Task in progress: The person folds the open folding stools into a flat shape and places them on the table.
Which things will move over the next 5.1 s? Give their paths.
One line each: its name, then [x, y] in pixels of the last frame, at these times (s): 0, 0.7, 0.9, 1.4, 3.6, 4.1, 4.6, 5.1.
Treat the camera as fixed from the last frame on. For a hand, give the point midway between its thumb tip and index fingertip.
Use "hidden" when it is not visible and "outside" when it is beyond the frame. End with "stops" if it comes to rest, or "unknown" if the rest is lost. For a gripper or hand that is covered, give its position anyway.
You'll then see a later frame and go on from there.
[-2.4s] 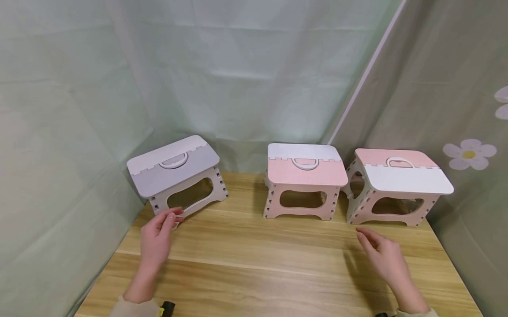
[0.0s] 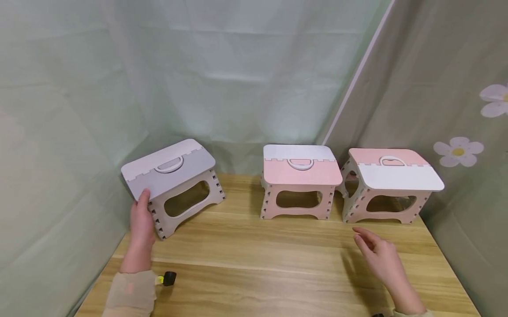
grey and white folding stool: [174, 186] [172, 190] [172, 191] [173, 195] [198, 210] stops
left hand: [134, 188] [132, 193] [130, 195] [127, 198] [158, 219] [162, 232] [162, 234] [165, 239]
right hand: [346, 233] [342, 232] [338, 232] [330, 230] [269, 229] [235, 235] [227, 238] [226, 239]

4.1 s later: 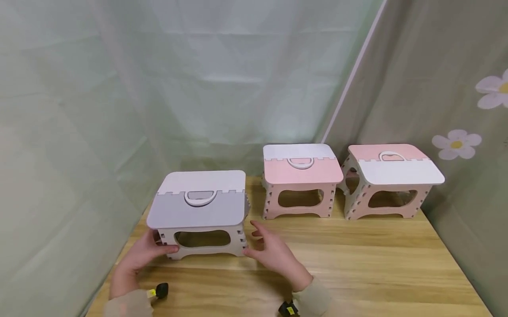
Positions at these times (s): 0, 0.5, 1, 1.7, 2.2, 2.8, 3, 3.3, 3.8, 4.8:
left hand: [166, 236] [165, 238] [168, 243] [169, 245] [170, 248] stops
right hand: [238, 236] [231, 240] [230, 240] [230, 244] stops

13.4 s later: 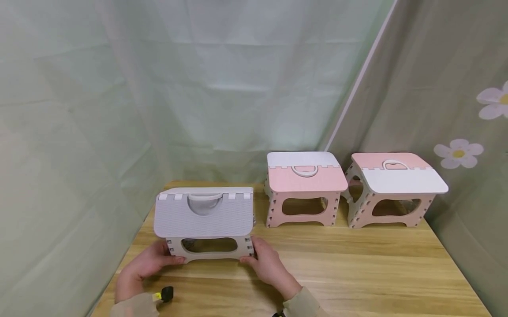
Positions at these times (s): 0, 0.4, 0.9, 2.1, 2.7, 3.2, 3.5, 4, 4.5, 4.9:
left hand: [176, 255] [176, 254] [177, 254] [176, 250] [177, 250] [178, 248] [179, 248] [179, 248] [178, 243] [178, 243]
right hand: [233, 253] [232, 253] [233, 252] [234, 251] [235, 253] [235, 253] [239, 252] [241, 244] stops

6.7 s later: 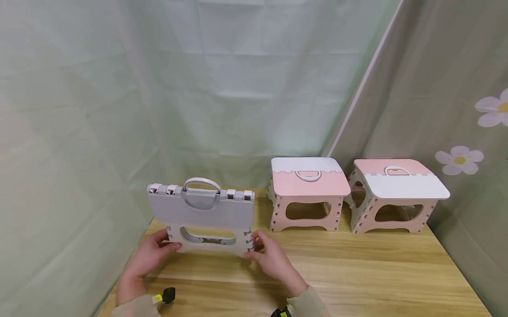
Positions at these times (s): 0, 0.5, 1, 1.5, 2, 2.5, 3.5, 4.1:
grey and white folding stool: [204, 218] [200, 205] [206, 211] [206, 219] [207, 222] [205, 220] stops
left hand: [171, 239] [163, 229] [158, 230] [159, 231] [158, 233] [157, 231] [158, 234] [158, 238]
right hand: [238, 250] [233, 242] [226, 247] [226, 245] [225, 246] [223, 245] [220, 244] [218, 246]

